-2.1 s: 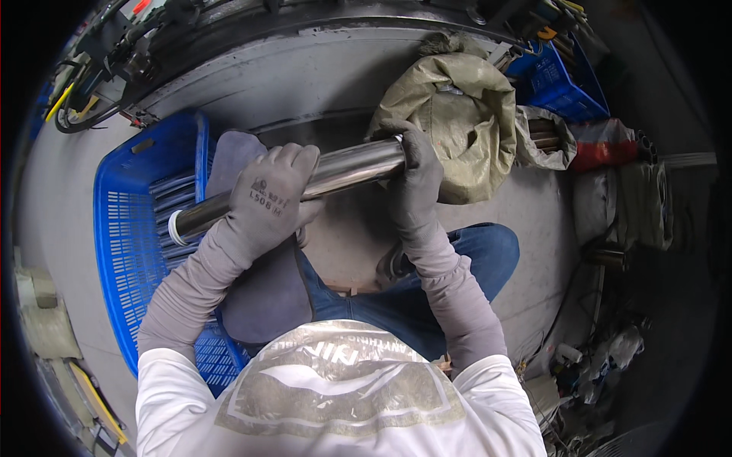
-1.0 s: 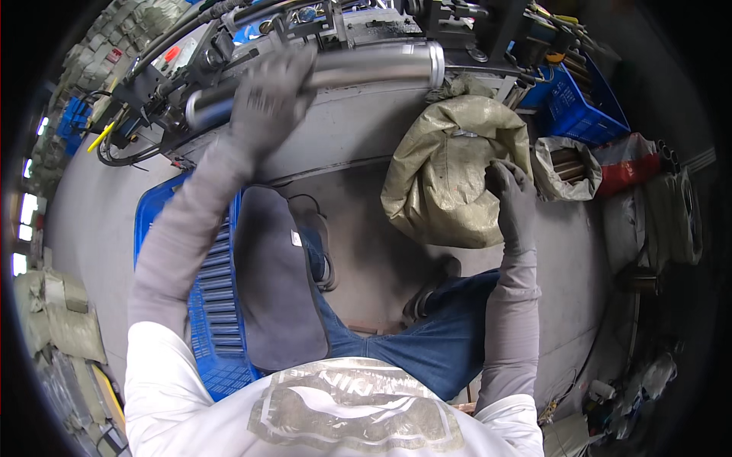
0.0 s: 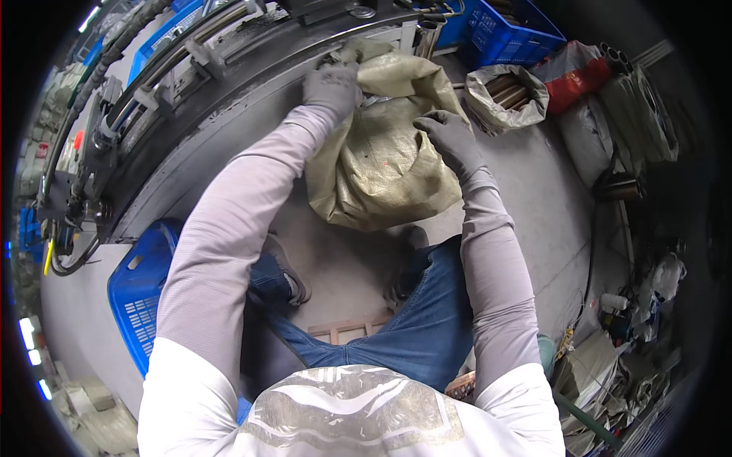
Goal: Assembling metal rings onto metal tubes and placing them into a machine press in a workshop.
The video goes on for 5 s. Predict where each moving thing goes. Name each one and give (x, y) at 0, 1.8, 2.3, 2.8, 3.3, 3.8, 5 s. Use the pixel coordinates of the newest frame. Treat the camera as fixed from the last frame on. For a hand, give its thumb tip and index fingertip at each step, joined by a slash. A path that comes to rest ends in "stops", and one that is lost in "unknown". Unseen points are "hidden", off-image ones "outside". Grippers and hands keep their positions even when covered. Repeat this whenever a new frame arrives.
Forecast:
left hand: (363, 83)/(355, 58) (384, 181)/(356, 136) (293, 166)/(293, 166) (322, 181)/(312, 180) (355, 121)/(369, 80) (366, 121)/(377, 90) (275, 375)/(274, 368)
right hand: (416, 121)/(419, 122) (480, 139)/(482, 134) (480, 123)/(492, 123) (403, 130)/(416, 114) (402, 102)/(423, 81) (401, 138)/(402, 124) (440, 129)/(442, 125)

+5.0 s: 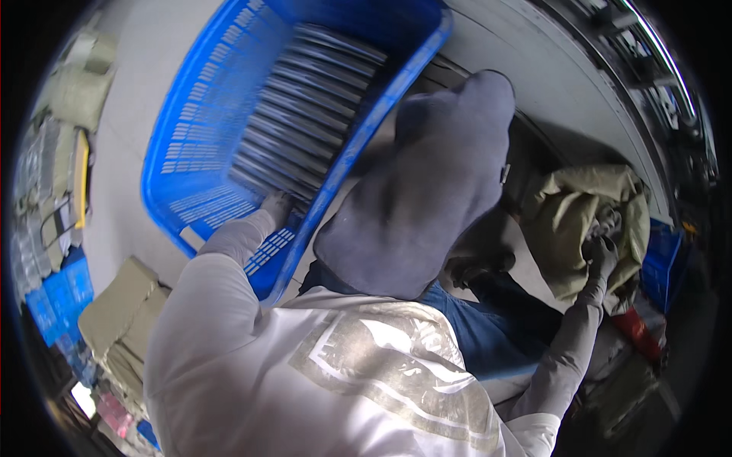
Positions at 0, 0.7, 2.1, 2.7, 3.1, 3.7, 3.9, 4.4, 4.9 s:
shiny steel tube: (270, 199) (259, 219) (502, 177) (486, 168) (551, 112) (496, 165) (499, 169) (499, 179) (492, 165)
silver-white metal ring: hidden (584, 233) (574, 239) (557, 226) (579, 217) (368, 115) (374, 110) (375, 108) (375, 116)
silver-white metal ring: hidden hidden hidden hidden hidden (591, 222) (579, 237) (581, 239) (566, 209)
left hand: (284, 210)/(289, 203) (301, 227)/(305, 216) (500, 193)/(524, 177) (494, 195)/(525, 175) (537, 122)/(562, 84) (503, 196)/(522, 172) (504, 197)/(521, 175) (495, 197)/(516, 177) (494, 191)/(535, 162)
right hand: (598, 235)/(599, 234) (586, 236)/(595, 235) (589, 234)/(577, 206) (575, 217)/(566, 199) (591, 201)/(586, 187) (583, 234)/(603, 218) (562, 247)/(596, 207) (582, 224)/(590, 209) (583, 201)/(580, 184)

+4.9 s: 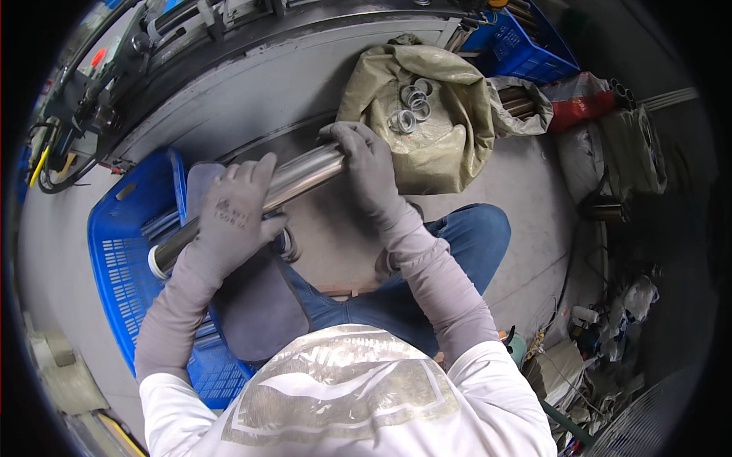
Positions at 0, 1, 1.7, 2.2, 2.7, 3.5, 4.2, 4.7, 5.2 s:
shiny steel tube: (252, 202) (231, 32) outside outside outside hidden hidden hidden hidden
shiny steel tube: hidden hidden hidden hidden hidden (226, 334) (237, 216) (241, 215) (159, 99)
silver-white metal ring: (156, 263) (115, 113) hidden hidden hidden hidden hidden hidden hidden
silver-white metal ring: (343, 153) outside outside outside hidden hidden hidden hidden hidden
silver-white metal ring: hidden (416, 123) (411, 121) (408, 114) (416, 124) (359, 148) (334, 169) (329, 174) (291, 142)
left hand: (274, 213)/(268, 168) (235, 44)/(239, 1) outside outside (204, 287)/(202, 282) (247, 327)/(242, 313) (272, 211)/(266, 186) (286, 202)/(289, 165) (158, 100)/(158, 55)
right hand: (344, 132)/(335, 125) (423, 118)/(411, 104) (398, 126)/(402, 104) (397, 115)/(397, 100) (407, 130)/(406, 105) (362, 125)/(340, 134) (335, 148)/(310, 142) (330, 147)/(316, 148) (361, 97)/(363, 87)

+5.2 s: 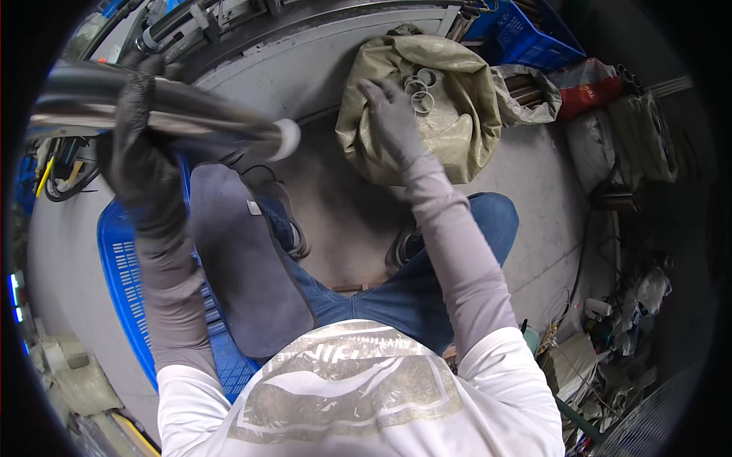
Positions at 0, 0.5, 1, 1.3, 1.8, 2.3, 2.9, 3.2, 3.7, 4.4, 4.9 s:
shiny steel tube: (154, 106) (262, 199) (269, 199) (263, 203) (257, 203) (259, 200) (243, 192) (227, 182) (202, 46) outside outside
silver-white metal ring: (286, 139) (169, 265) (171, 260) (169, 257) (167, 273) (168, 267) (171, 275) (140, 221) (109, 122) (151, 43) hidden
silver-white metal ring: (396, 105) (391, 98) (371, 154) (363, 157) (352, 146) (357, 145) (323, 112) (290, 108) outside outside hidden
silver-white metal ring: hidden hidden (416, 102) (416, 102) (421, 95) (422, 84) (347, 206) (350, 197) (357, 178) (368, 148) (410, 139)
left hand: (153, 107)/(149, 65) (282, 207)/(271, 175) (287, 212)/(283, 174) (294, 206)/(282, 179) (267, 224)/(252, 188) (270, 225)/(255, 183) (246, 220)/(231, 179) (223, 222)/(207, 178) (180, 87)/(177, 42) outside (196, 275)/(194, 269)
right hand: (361, 91)/(363, 81) (386, 109)/(394, 108) (358, 162)/(346, 132) (358, 141)/(346, 135) (409, 102)/(436, 91) (426, 105)/(426, 82) (356, 165)/(349, 157) (353, 235)/(352, 209) (356, 241)/(357, 231) (376, 147)/(365, 132) (417, 112)/(395, 117)

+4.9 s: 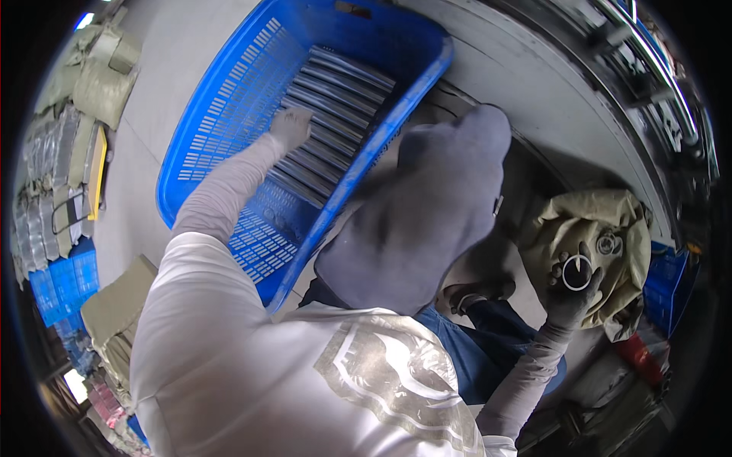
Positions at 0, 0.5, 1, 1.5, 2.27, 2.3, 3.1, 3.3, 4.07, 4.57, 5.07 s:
shiny steel tube: hidden (268, 193) (288, 177) (487, 201) (539, 175) (540, 150) (511, 207) (505, 200) (504, 213) (502, 212) (502, 204)
silver-white metal ring: (576, 272) (552, 256) (557, 270) (570, 276) (587, 269) (585, 268) (500, 197) (467, 179) (436, 174) (437, 168) (456, 197)
silver-white metal ring: (605, 244) (605, 244) (605, 244) (605, 244) (605, 244) (605, 244) (608, 244) (624, 265) (587, 268) (574, 276) (572, 250)
left hand: (311, 125)/(313, 118) (318, 213)/(320, 204) (301, 141)/(306, 129) (501, 229)/(536, 215) (525, 268)/(563, 247) (526, 279)/(566, 251) (499, 221)/(538, 198) (499, 219)/(533, 195) (500, 228)/(534, 210) (502, 226)/(530, 209) (481, 219)/(528, 190)
right hand: (600, 272)/(585, 246) (578, 258)/(564, 235) (561, 262)/(556, 244) (564, 249)/(579, 230) (585, 246)/(584, 233) (594, 248)/(592, 234) (607, 235)/(612, 254) (616, 259)/(624, 248) (587, 273)/(595, 252) (590, 265)/(582, 245) (592, 236)/(603, 231)

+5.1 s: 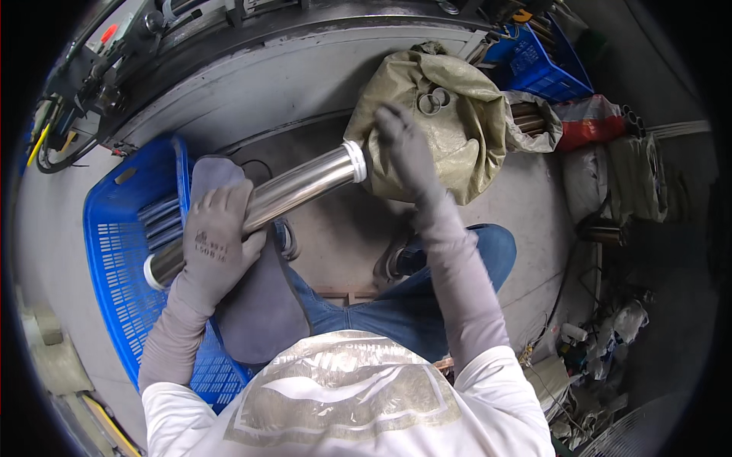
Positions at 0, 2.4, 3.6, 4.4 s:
shiny steel tube: hidden (205, 343) (252, 223) (205, 79)
silver-white metal ring: (428, 104) (365, 170) (353, 196) (347, 134)
left hand: (257, 232)/(252, 183) (222, 312)/(220, 303) (296, 222)/(295, 194) (188, 90)/(202, 50)
right hand: (374, 128)/(385, 111) (370, 177)/(367, 152) (354, 173)/(336, 168) (376, 98)/(360, 100)

